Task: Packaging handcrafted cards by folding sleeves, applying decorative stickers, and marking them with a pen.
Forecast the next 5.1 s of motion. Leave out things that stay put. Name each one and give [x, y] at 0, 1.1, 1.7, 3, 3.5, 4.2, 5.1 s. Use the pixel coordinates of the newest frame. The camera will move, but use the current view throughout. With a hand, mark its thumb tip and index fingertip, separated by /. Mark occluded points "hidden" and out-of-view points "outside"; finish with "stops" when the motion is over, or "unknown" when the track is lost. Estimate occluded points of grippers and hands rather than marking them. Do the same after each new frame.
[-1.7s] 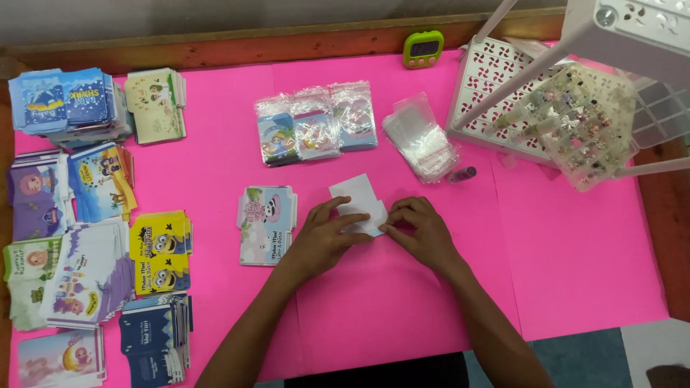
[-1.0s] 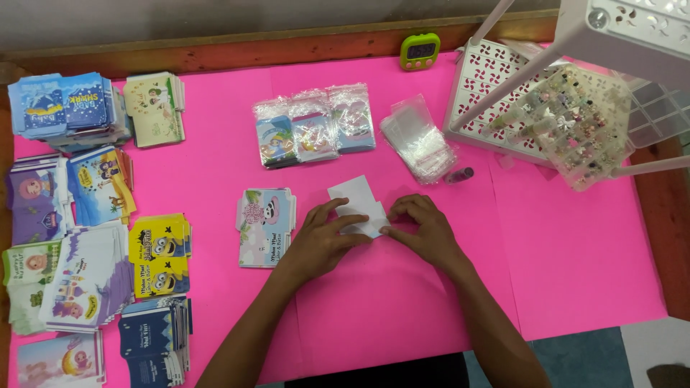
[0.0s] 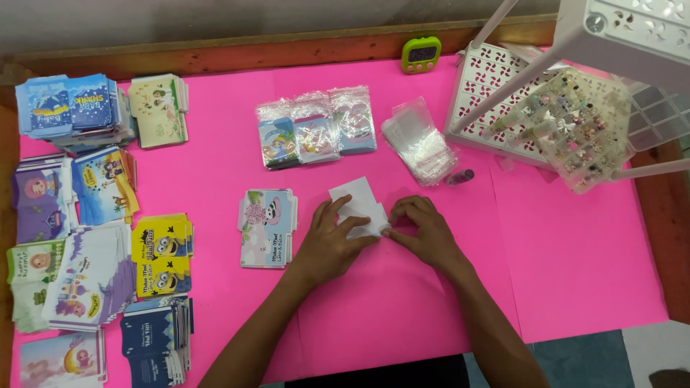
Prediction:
left hand: [364, 244]/[374, 239] [352, 244]/[367, 239] [346, 248]/[364, 241] [343, 248]/[362, 223] [345, 245]/[362, 225] [344, 247]/[364, 228] [344, 248]/[362, 232]
right hand: [388, 233]/[391, 222] [386, 232]/[392, 222] [394, 229]/[397, 213] [380, 242]/[395, 253] [367, 249]/[375, 264] [389, 237]/[401, 251] [383, 237]/[394, 253]

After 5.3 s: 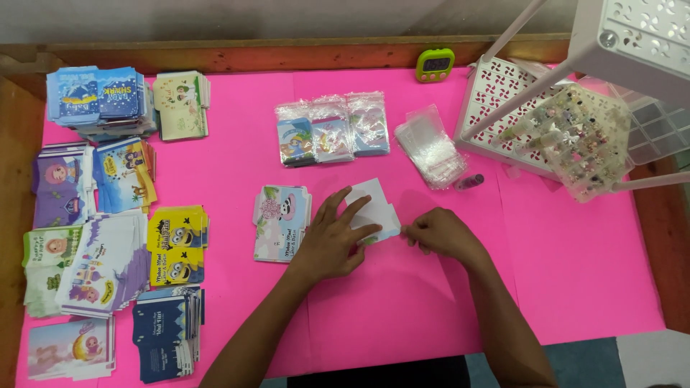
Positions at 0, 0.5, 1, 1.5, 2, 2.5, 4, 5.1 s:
panda-print paper sleeve with white inside: [372, 210] [372, 210] [373, 211] [372, 211] [373, 213] [373, 223] [372, 229] [368, 228]
left hand: [358, 245]/[375, 228] [361, 246]/[372, 216] [359, 246]/[371, 215] [361, 246]/[370, 212] [369, 249]/[369, 217] [378, 227]/[374, 208] [377, 225]/[377, 211] [369, 227]/[377, 215]
right hand: [402, 230]/[411, 248] [374, 246]/[383, 262] [408, 233]/[414, 249] [378, 246]/[385, 262] [413, 221]/[417, 237] [391, 222]/[394, 190] [411, 215]/[391, 208] [408, 212]/[395, 203]

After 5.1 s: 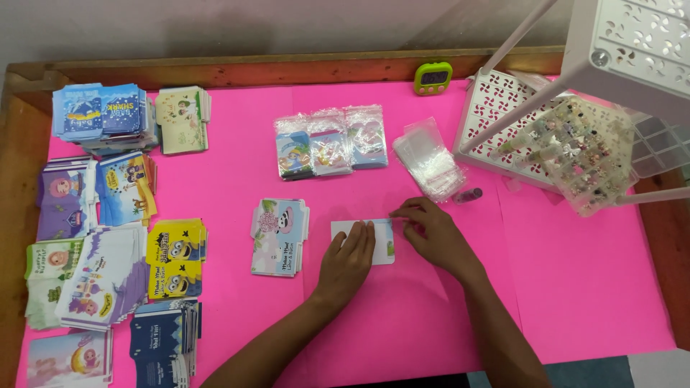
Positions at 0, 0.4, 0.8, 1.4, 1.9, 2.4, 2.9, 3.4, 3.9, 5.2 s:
panda-print paper sleeve with white inside: [364, 241] [363, 243] [364, 242] [364, 242] [363, 242] [365, 243] [390, 177] [394, 203] [389, 194] [390, 196]
left hand: [365, 241]/[373, 228] [363, 239]/[370, 229] [365, 237]/[370, 229] [368, 241]/[371, 227] [366, 239]/[370, 226] [365, 237]/[369, 227] [374, 229]/[355, 203] [368, 223]/[365, 222] [363, 217]/[363, 219] [368, 221]/[363, 213]
right hand: [404, 226]/[391, 216] [368, 221]/[378, 230] [374, 223]/[383, 229] [389, 220]/[396, 227] [402, 223]/[409, 230] [387, 234]/[390, 223] [396, 207]/[396, 198] [368, 220]/[372, 215] [382, 214]/[379, 232] [399, 185]/[398, 224]

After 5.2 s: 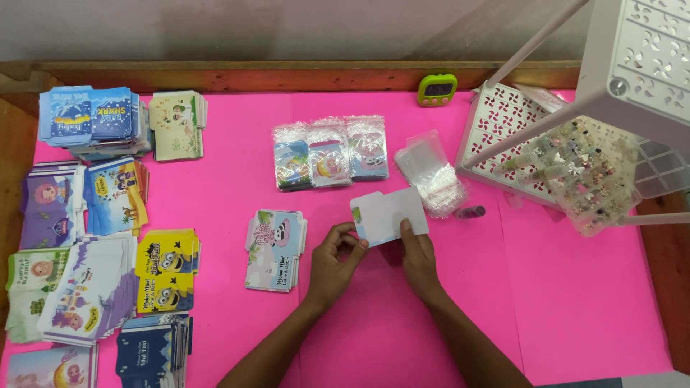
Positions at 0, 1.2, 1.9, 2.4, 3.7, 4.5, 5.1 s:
panda-print paper sleeve with white inside: [389, 217] [380, 225] [387, 225] [375, 219] [379, 225] [379, 229] [380, 231]
left hand: [366, 240]/[360, 230] [375, 250]/[371, 236] [369, 244]/[368, 237] [356, 235]/[354, 231] [359, 238]/[357, 234] stops
right hand: [400, 207]/[398, 249] [379, 233]/[390, 204] [376, 234]/[388, 208] [374, 241]/[385, 207] [373, 240]/[382, 214] [382, 228]/[384, 225] [383, 223]/[387, 230]

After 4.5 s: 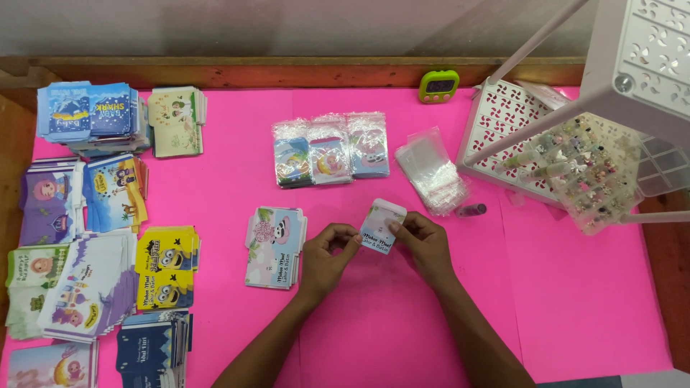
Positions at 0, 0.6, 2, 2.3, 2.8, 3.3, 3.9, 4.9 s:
panda-print paper sleeve with white inside: [381, 226] [382, 228] [380, 218] [363, 259] [366, 260] [369, 264] [360, 262] [364, 219]
right hand: [384, 226]/[385, 222] [385, 221]/[389, 228] [382, 229]/[389, 236] [367, 260]/[367, 257] [374, 247]/[366, 248] [374, 243]/[369, 248] [375, 248]/[373, 255] [379, 232]/[379, 238]

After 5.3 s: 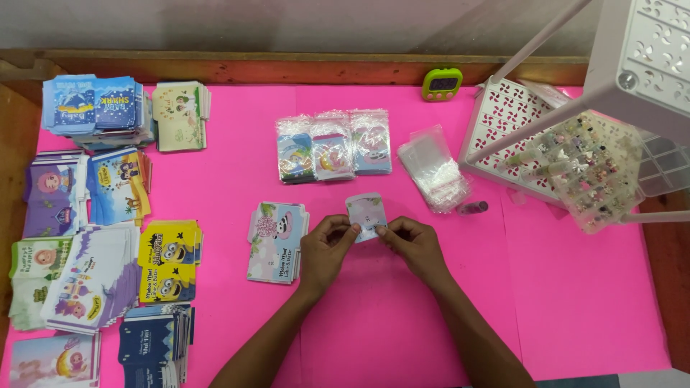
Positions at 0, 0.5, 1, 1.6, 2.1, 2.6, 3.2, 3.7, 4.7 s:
panda-print paper sleeve with white inside: [367, 217] [371, 220] [378, 227] [388, 234] [371, 242] [369, 256] [353, 253] [361, 244] [372, 268]
left hand: [358, 225]/[355, 224] [358, 226]/[357, 225] [366, 231]/[364, 230] [373, 242]/[379, 241] [361, 228]/[360, 220] [370, 235]/[368, 234] [342, 225]/[345, 230] [351, 220]/[352, 220] [367, 237]/[367, 241]
right hand: [379, 231]/[383, 239] [381, 228]/[384, 232] [384, 223]/[388, 231] [401, 216]/[391, 221] [379, 233]/[372, 225] [376, 239]/[371, 243] [373, 246]/[371, 253] [374, 237]/[372, 238] [373, 243]/[371, 252]

